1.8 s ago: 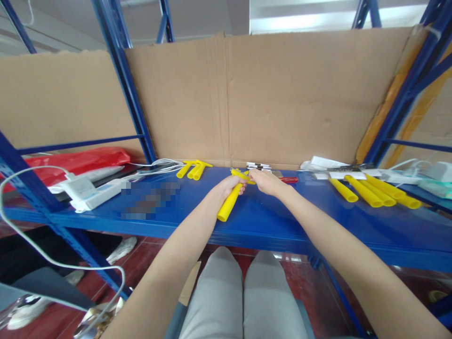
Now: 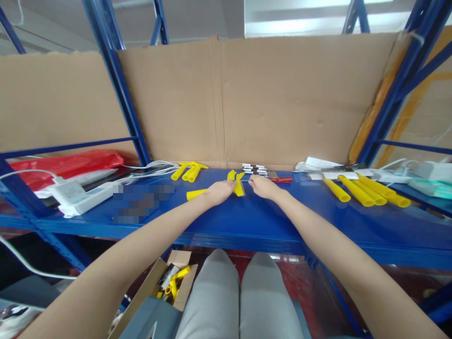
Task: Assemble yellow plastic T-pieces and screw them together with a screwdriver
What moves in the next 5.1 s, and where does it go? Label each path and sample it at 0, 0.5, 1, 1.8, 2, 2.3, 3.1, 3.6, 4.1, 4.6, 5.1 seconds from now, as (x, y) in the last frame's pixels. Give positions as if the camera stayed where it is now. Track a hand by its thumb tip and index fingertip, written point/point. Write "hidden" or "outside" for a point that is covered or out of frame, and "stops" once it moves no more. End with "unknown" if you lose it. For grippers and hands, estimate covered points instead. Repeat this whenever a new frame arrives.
yellow plastic T-shaped handle: (215, 191) (215, 191) (215, 190) (216, 188) (212, 191) (208, 196) (212, 196) (213, 195) (214, 195) (215, 196) (210, 193)
flat metal blade: hidden (247, 191) (252, 187) (246, 187) (248, 186) (240, 187) (239, 192) (240, 192) (242, 192) (245, 193) (235, 192)
right hand: (250, 182)/(248, 185) (244, 184)/(248, 185) (252, 181)/(251, 183) (246, 181)/(241, 184) (248, 181)/(243, 184) (240, 179)/(239, 183) (239, 185)/(240, 189) (240, 187)/(241, 190) (240, 185)/(242, 188) (240, 183)/(242, 186) (249, 186)/(252, 190)

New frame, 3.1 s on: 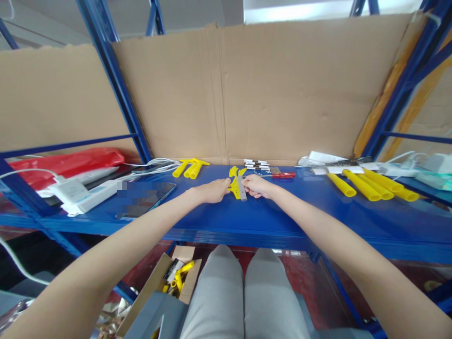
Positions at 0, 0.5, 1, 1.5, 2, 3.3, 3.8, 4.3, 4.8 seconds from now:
small yellow plastic clamp plate: hidden hidden hidden hidden (249, 184) (248, 181) (240, 185) (240, 186) (240, 188)
left hand: (230, 191)/(229, 188) (231, 192)/(232, 189) (227, 191)/(242, 187) (229, 192)/(244, 187) (227, 191)/(236, 190) (231, 191)/(237, 188) (231, 192)/(232, 183) (232, 192)/(233, 183) (233, 191)/(240, 186)
right hand: (241, 181)/(243, 186) (242, 183)/(244, 186) (242, 182)/(245, 184) (243, 179)/(244, 182) (251, 182)/(254, 186) (249, 178)/(249, 183) (241, 180)/(237, 183) (238, 182)/(234, 182) (240, 184)/(243, 187)

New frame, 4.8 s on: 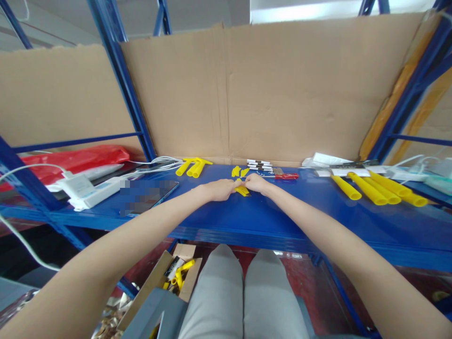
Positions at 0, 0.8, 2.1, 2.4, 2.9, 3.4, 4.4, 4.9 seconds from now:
yellow plastic T-shaped handle: (219, 190) (220, 185) (224, 191) (231, 191) stops
flat metal blade: hidden hidden (253, 189) (260, 191) (262, 194) (262, 193) (264, 190) hidden
small yellow plastic clamp plate: (242, 188) (247, 177) (247, 188) (255, 190) (257, 192) (257, 191) (258, 188) (254, 187)
left hand: (235, 191)/(242, 186) (233, 182)/(245, 177) (240, 190)/(244, 189) (247, 192)/(252, 190) (248, 192)/(254, 189) (248, 192)/(255, 188) (247, 191)/(255, 186) (245, 189)/(251, 184)
right hand: (242, 184)/(245, 187) (241, 183)/(248, 184) (257, 183)/(258, 177) (264, 173)/(266, 167) (253, 183)/(253, 178) (251, 181)/(251, 176) (252, 177)/(254, 179) (249, 185)/(249, 185)

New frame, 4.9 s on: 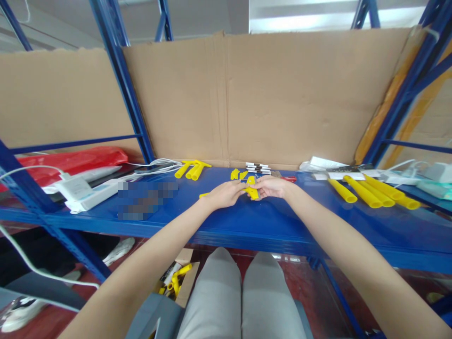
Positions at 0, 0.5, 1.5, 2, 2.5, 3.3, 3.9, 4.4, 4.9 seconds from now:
yellow plastic T-shaped handle: (228, 194) (225, 193) (234, 201) stops
red-handled screwdriver: (287, 179) (287, 179) (287, 179) (287, 179) (287, 179) (287, 179) (277, 180) (277, 183) (295, 173)
right hand: (248, 188)/(248, 188) (247, 184)/(247, 185) (260, 186)/(261, 185) (249, 182)/(253, 184) (248, 182)/(253, 185) (245, 179)/(251, 183) (273, 179)/(271, 179) (275, 184)/(274, 183) (290, 173)/(291, 172)

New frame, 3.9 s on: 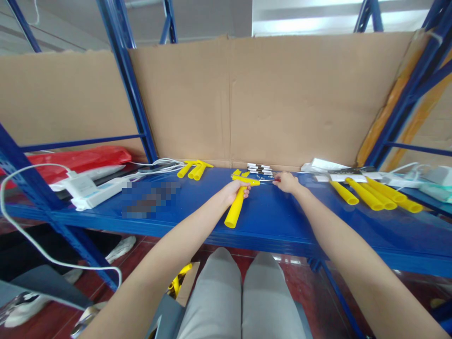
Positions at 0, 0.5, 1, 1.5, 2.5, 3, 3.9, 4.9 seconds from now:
yellow plastic T-shaped handle: (237, 202) (237, 203) (237, 201) (236, 199) (236, 201) (236, 201) (237, 202) (228, 201)
red-handled screwdriver: (278, 181) (279, 184) (297, 174) (302, 173) (296, 176) (296, 176) (295, 176) (289, 180)
left hand: (250, 185)/(252, 181) (251, 185)/(251, 182) (248, 186)/(247, 181) (243, 185)/(243, 180) (244, 186)/(244, 181) (246, 186)/(245, 182) (247, 186)/(248, 183) (239, 186)/(241, 187)
right hand: (274, 180)/(273, 180) (276, 185)/(276, 184) (292, 174)/(293, 173) (298, 175)/(299, 173) (294, 177)/(293, 176) (294, 178)/(293, 177) (294, 176)/(293, 176) (285, 180)/(286, 180)

